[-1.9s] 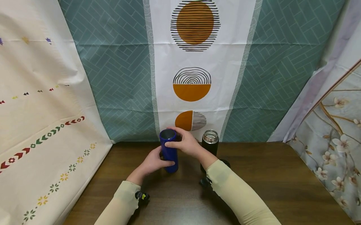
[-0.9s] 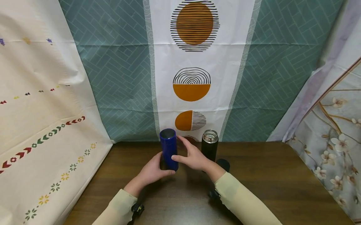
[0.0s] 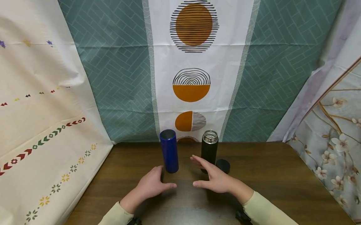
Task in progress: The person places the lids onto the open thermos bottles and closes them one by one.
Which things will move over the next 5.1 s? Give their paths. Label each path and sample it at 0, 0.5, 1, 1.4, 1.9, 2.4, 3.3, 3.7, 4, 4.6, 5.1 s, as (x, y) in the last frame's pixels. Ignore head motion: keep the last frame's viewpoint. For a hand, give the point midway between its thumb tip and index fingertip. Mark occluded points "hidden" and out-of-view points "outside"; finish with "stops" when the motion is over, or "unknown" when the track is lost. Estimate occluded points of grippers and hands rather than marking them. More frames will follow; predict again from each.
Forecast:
left hand: (168, 176) (176, 180) (185, 172) (192, 167) (196, 159) (203, 156) (209, 154) stops
right hand: (191, 168) (207, 174) (218, 172) (223, 166) (222, 163) (220, 165) (217, 168) stops

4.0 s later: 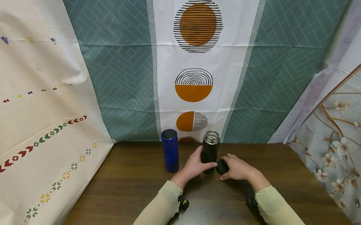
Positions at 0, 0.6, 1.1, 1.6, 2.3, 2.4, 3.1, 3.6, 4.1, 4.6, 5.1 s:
black thermos bottle: (210, 152) (211, 152) (210, 153) (207, 155) (202, 159) (201, 160) (199, 169) (195, 175) (196, 178) stops
black thermos lid: (223, 167) (223, 167) (223, 167) (222, 168) (220, 167) (219, 166) (218, 163) (216, 159) (214, 151) (211, 151) (207, 155)
left hand: (210, 155) (210, 155) (210, 156) (208, 158) (203, 162) (202, 163) (200, 174) (197, 180) (198, 183) stops
right hand: (219, 170) (219, 169) (218, 170) (218, 170) (215, 168) (214, 168) (211, 166) (210, 162) (208, 155) (205, 155) (201, 159)

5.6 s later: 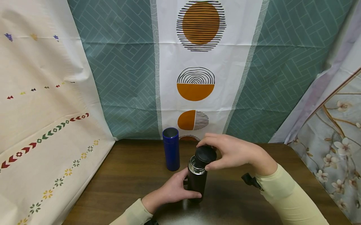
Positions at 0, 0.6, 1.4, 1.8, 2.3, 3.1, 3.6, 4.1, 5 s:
black thermos lid: (206, 156) (202, 158) (199, 159) stops
right hand: (200, 160) (196, 161) (193, 163) (193, 163) (193, 165) (195, 163) stops

